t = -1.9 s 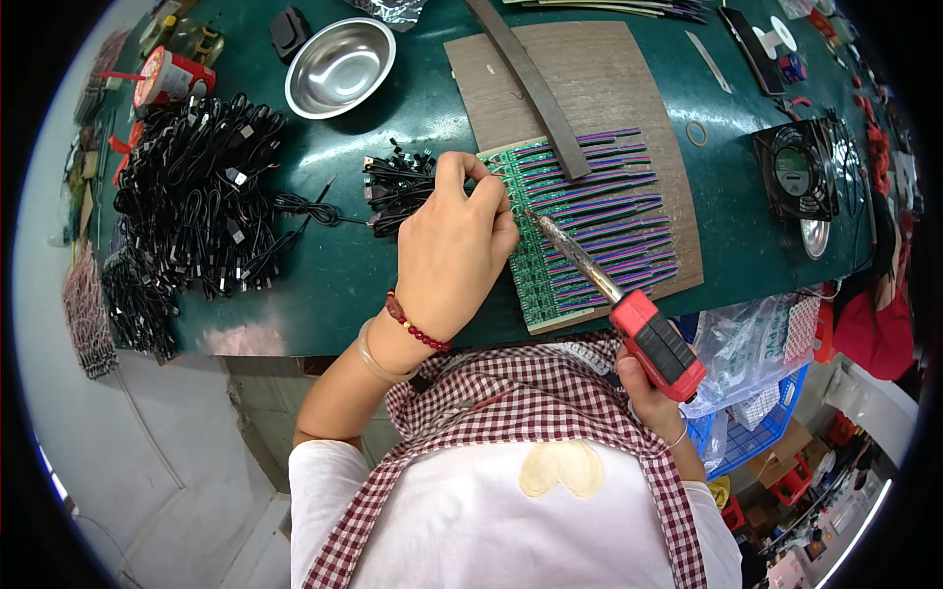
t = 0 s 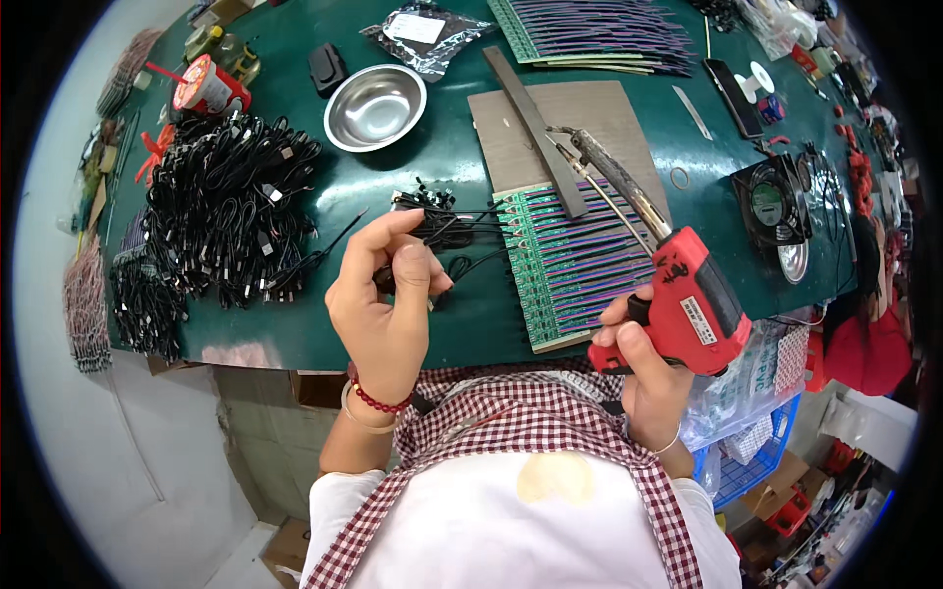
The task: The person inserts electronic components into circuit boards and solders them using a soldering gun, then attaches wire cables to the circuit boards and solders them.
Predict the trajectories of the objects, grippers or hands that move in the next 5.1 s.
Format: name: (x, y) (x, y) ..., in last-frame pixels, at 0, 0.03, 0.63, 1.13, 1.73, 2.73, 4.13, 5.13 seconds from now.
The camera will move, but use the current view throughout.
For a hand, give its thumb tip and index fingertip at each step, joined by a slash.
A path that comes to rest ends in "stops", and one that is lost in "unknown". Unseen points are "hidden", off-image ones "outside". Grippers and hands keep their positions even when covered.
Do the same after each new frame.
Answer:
red soldering gun: (687, 302) (686, 301) (636, 285) (651, 280) (638, 281) (668, 283) (650, 352) (636, 365)
coiled black cable: (386, 277) (394, 273) (525, 339) (512, 335) (527, 336) (507, 294) (489, 225) (493, 230)
left hand: (427, 243)/(431, 225) (431, 243)/(436, 222) (557, 333)/(548, 328) (549, 326)/(537, 329) (555, 328)/(544, 326) (527, 289)/(522, 286) (508, 253)/(499, 251) (508, 259)/(503, 248)
right hand: (627, 328)/(640, 289) (626, 328)/(639, 290) (584, 329)/(599, 294) (599, 317)/(605, 293) (580, 324)/(585, 308) (610, 317)/(625, 291) (613, 375)/(628, 352) (606, 383)/(626, 367)

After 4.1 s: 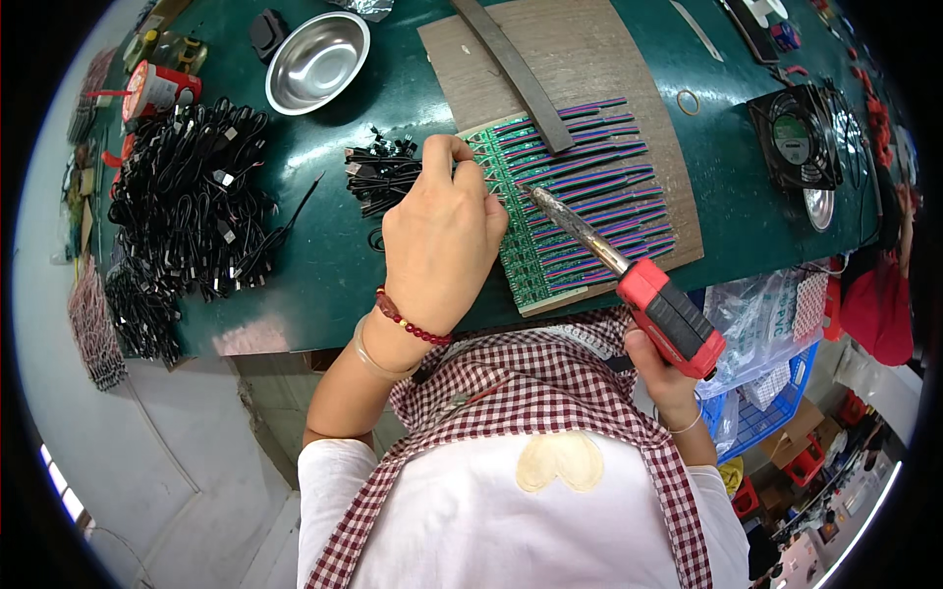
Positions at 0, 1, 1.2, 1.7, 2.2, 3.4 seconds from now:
red soldering gun: (660, 309) (644, 325) (642, 329) (639, 332) (653, 325) (659, 324)
right hand: (618, 337)/(635, 309) (609, 346)/(633, 327) (607, 349)/(630, 330) (605, 351)/(627, 333) (612, 351)/(627, 323) (615, 352)/(631, 326)

